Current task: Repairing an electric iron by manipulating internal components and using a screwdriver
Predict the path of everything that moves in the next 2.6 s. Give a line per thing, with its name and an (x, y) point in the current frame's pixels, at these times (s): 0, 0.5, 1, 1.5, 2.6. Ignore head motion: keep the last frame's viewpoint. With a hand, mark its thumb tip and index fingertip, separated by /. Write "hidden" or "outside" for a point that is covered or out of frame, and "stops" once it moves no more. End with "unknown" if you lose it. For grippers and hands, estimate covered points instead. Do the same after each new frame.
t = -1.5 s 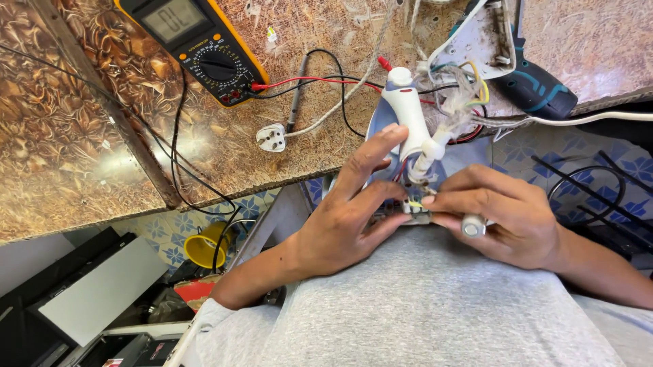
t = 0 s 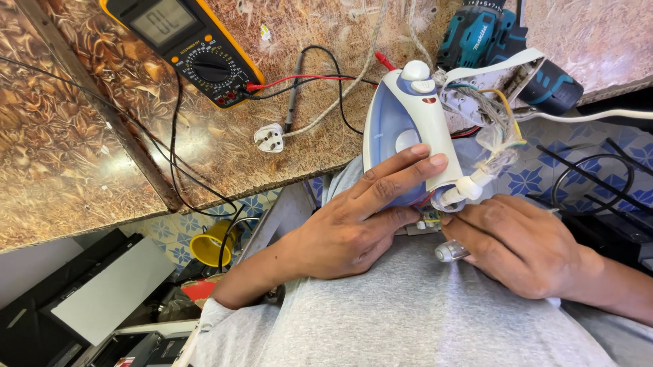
blue and white electric iron: (413, 138) (411, 140) (406, 142) (400, 143) (396, 131)
screwdriver with clear silver handle: (450, 251) (450, 239) (450, 239) (435, 247) (446, 226)
left hand: (403, 211)/(422, 217) (397, 214)/(417, 223) (387, 212)/(415, 217) (382, 211)/(412, 214) (384, 201)/(403, 204)
right hand: (458, 247)/(450, 223) (450, 248)/(451, 211) (430, 231)/(439, 221) (441, 240)/(425, 216) (433, 207)/(423, 196)

